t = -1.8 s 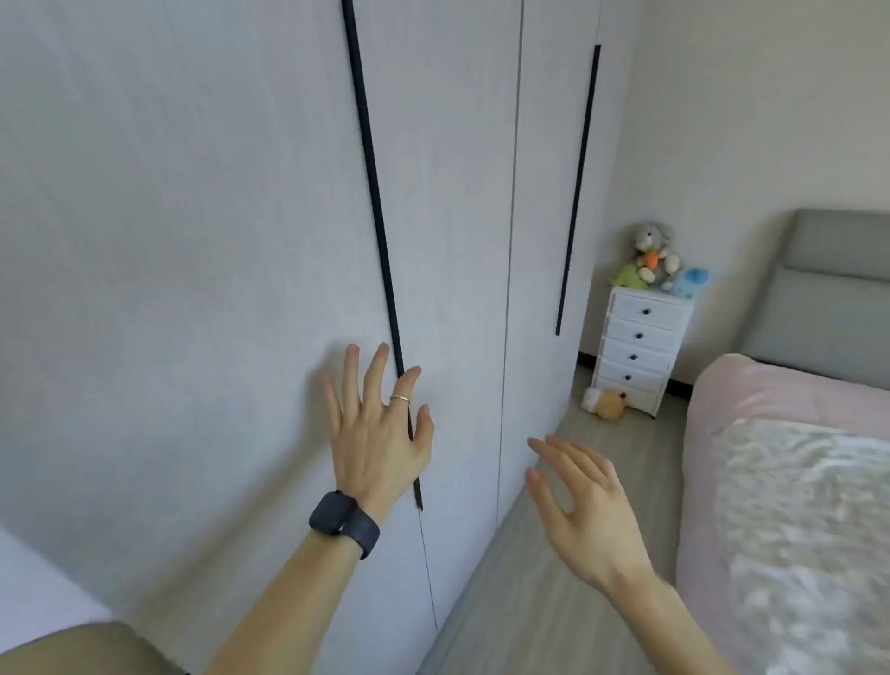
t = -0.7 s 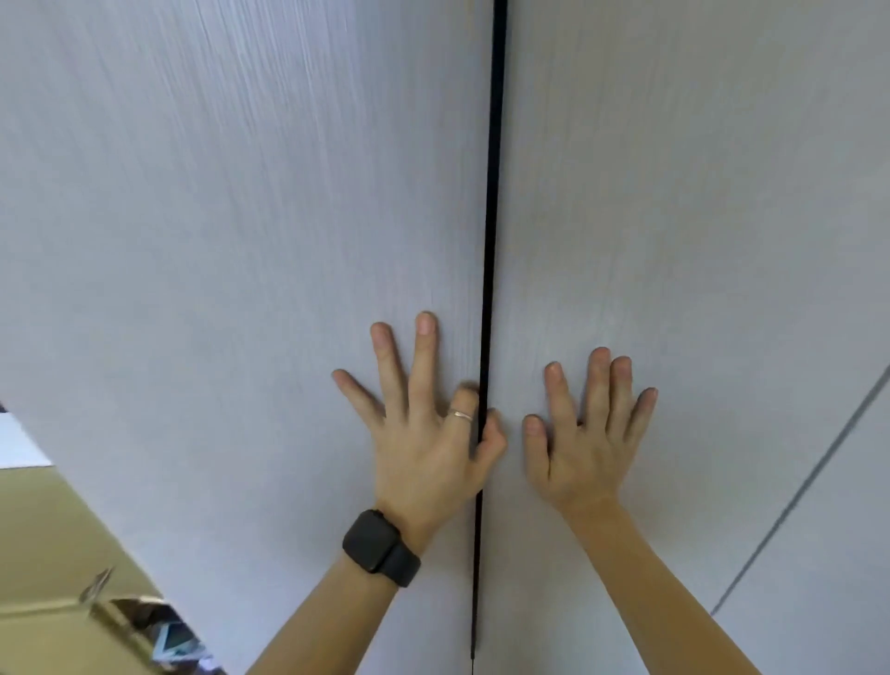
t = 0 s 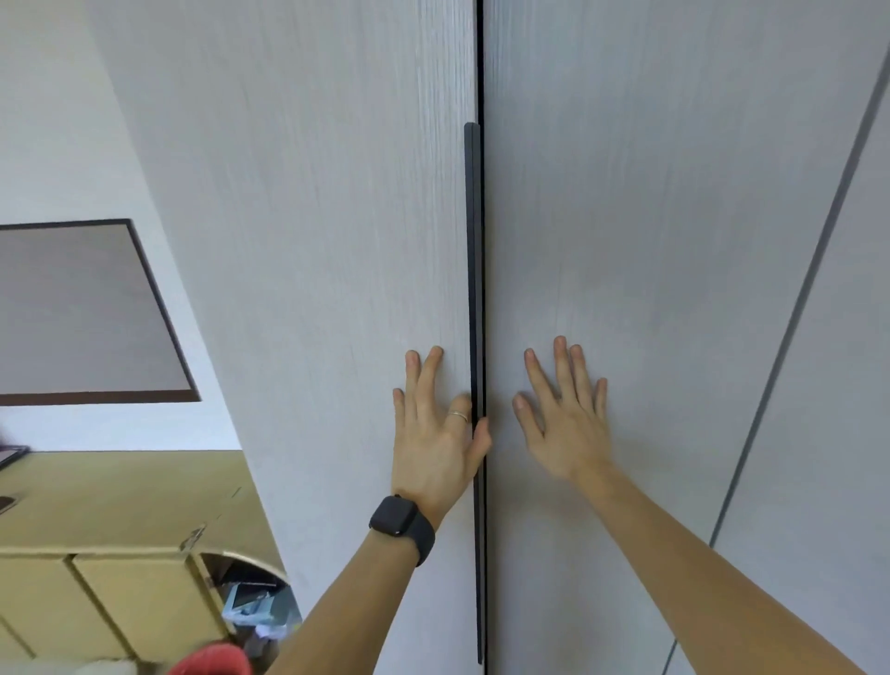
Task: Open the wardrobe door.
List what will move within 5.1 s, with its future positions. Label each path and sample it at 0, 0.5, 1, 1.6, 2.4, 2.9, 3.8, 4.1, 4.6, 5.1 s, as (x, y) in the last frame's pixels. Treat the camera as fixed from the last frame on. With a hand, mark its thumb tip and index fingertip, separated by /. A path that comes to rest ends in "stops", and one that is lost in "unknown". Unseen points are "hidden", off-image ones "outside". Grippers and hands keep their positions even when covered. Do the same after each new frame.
wardrobe door with black handle: (341, 348) (306, 422) (224, 526) (144, 507) (253, 525) stops
plain wardrobe door without handle: (640, 334) (640, 334) (640, 334) (640, 334) (640, 334) (633, 345) (614, 386) (663, 445) (837, 481) outside
left hand: (480, 421)/(464, 414) (396, 567)/(385, 536) outside outside (449, 628)/(436, 572) (491, 450)/(472, 420) (496, 458)/(500, 471) (527, 541)/(555, 562) outside/(753, 674) outside
right hand: (523, 395)/(536, 350) (408, 616)/(404, 566) outside/(178, 661) outside (512, 609)/(512, 566) (550, 422)/(574, 373) (547, 454)/(583, 408) (555, 608)/(589, 558) outside outside

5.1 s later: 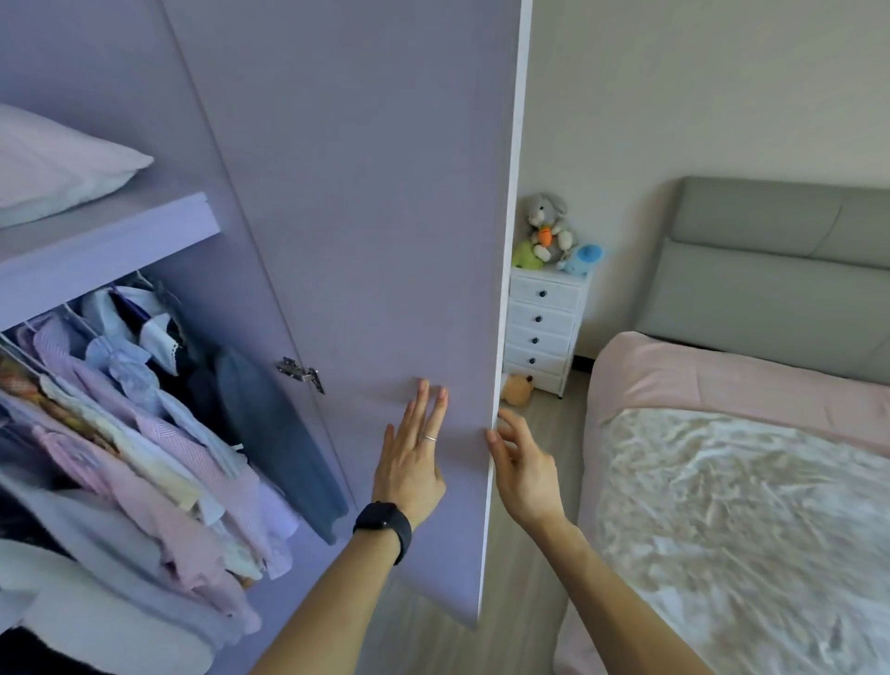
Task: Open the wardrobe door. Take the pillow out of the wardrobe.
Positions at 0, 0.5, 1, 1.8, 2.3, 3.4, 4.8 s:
plain wardrobe door without handle: (389, 264) (243, 49) stops
pink pillow with bow: (56, 164) (56, 164) (56, 164) outside outside outside outside
left hand: (418, 465)/(437, 391) (353, 507)/(367, 454) (113, 447)/(96, 404) outside outside outside outside
right hand: (490, 433)/(491, 414) (430, 504)/(435, 461) (228, 394)/(213, 366) outside (7, 207)/outside outside outside/(231, 624)

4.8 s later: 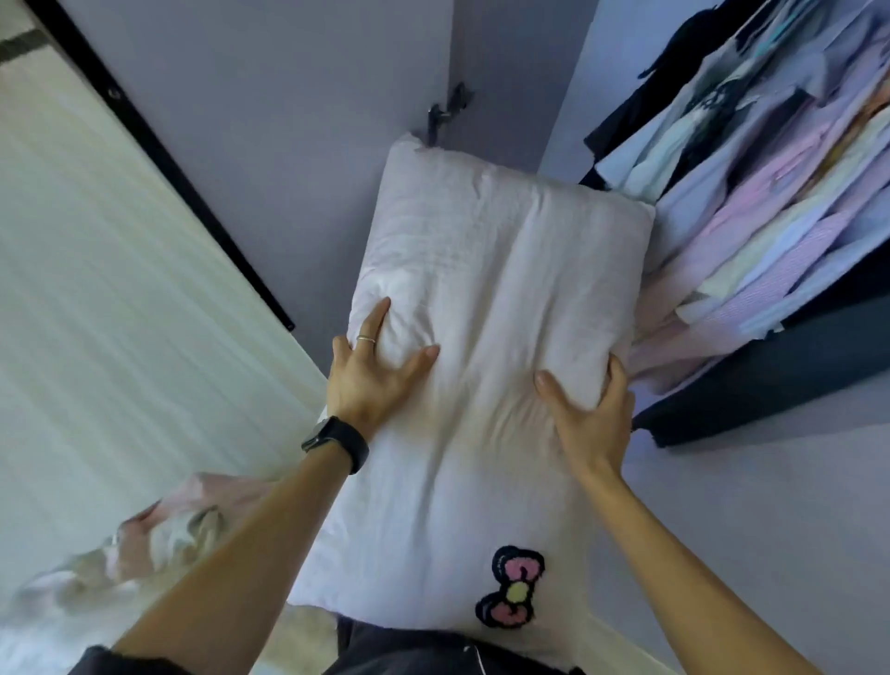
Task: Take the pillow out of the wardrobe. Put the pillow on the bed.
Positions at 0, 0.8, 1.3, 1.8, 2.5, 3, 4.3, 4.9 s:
pink pillow with bow: (480, 397) (373, 573) (198, 628) outside outside hidden hidden hidden
left hand: (438, 346)/(386, 298) (276, 545)/(230, 551) outside outside outside unknown
right hand: (542, 373)/(603, 351) (371, 480)/(405, 432) (133, 554)/(181, 470) outside outside unknown

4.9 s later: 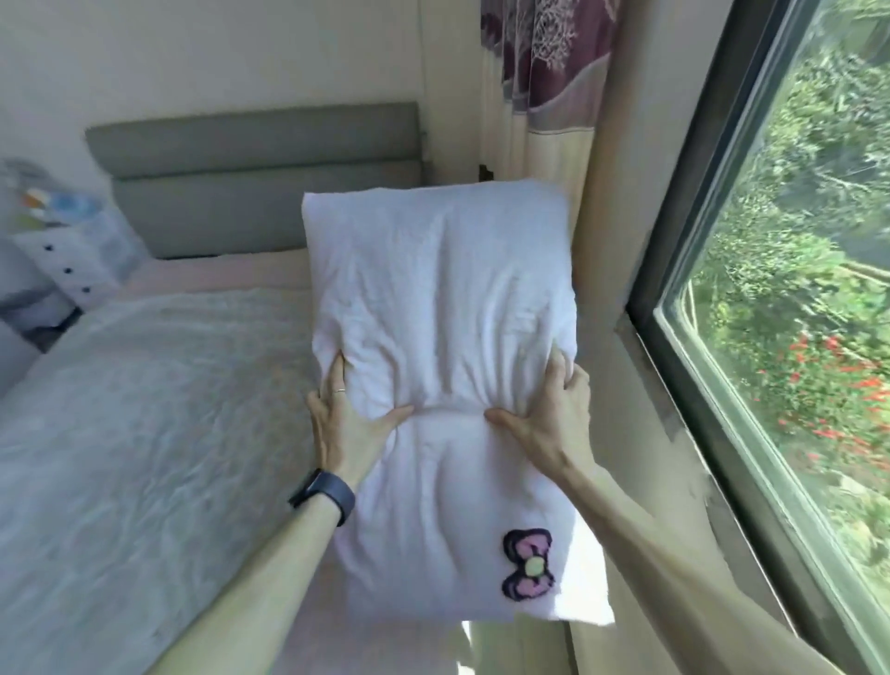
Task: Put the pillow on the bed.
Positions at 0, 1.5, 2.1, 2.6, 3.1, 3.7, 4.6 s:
pink pillow with bow: (452, 397) (391, 225) (363, 210) (332, 207) (326, 225) (332, 243) (331, 249)
left hand: (415, 407)/(340, 351) (374, 217)/(331, 207) (345, 202)/(311, 203) (319, 204)/(289, 211) (318, 225)/(296, 240) (326, 244)/(305, 261) (343, 248)/(322, 259)
right hand: (487, 413)/(548, 347) (399, 207)/(419, 186) (362, 194)/(372, 172) (331, 197)/(329, 179) (323, 216)/(315, 206) (330, 236)/(322, 229) (345, 237)/(339, 238)

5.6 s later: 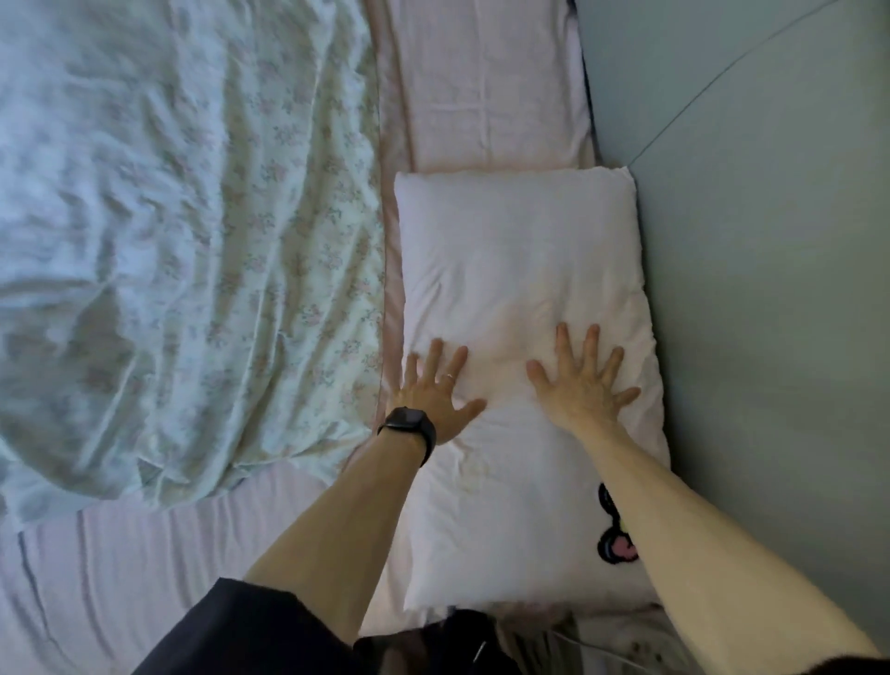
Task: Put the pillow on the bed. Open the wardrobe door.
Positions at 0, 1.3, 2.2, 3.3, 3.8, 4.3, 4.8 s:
left hand: (481, 400)/(462, 346) outside unknown
right hand: (530, 358)/(563, 327) outside unknown

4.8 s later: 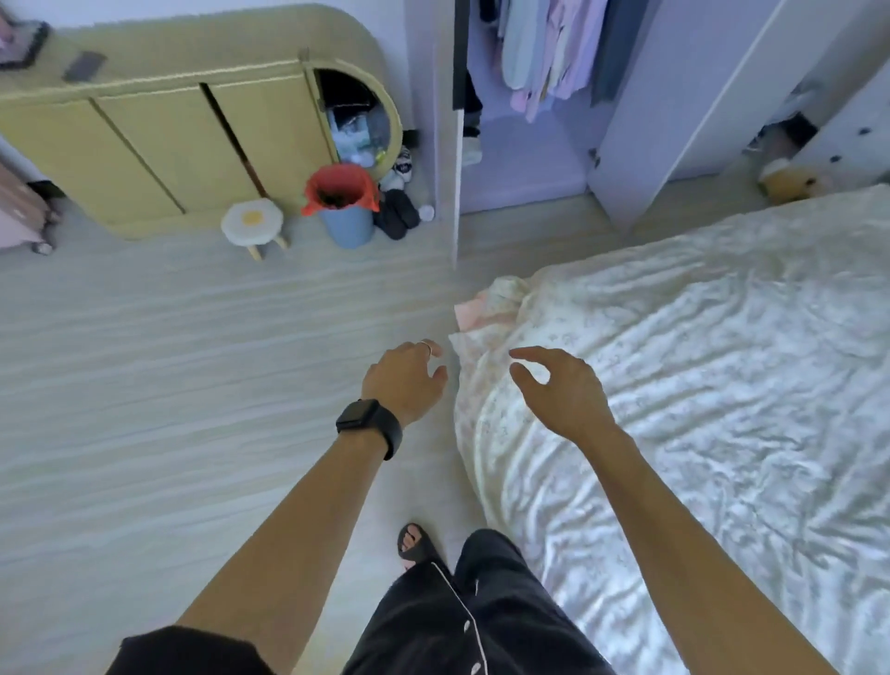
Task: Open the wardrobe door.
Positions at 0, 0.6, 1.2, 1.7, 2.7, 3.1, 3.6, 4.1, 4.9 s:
wardrobe door with black handle: (751, 104) (751, 104) (751, 104) (751, 104) (751, 104) (751, 104) (751, 104) outside outside
left hand: (441, 365)/(440, 352) (489, 148)/(494, 146) (562, 58)/(572, 62) (710, 6)/(719, 11) outside outside outside outside outside
right hand: (514, 363)/(508, 351) (543, 173)/(544, 174) (578, 97)/(587, 98) (727, 33)/(738, 34) outside outside outside outside outside

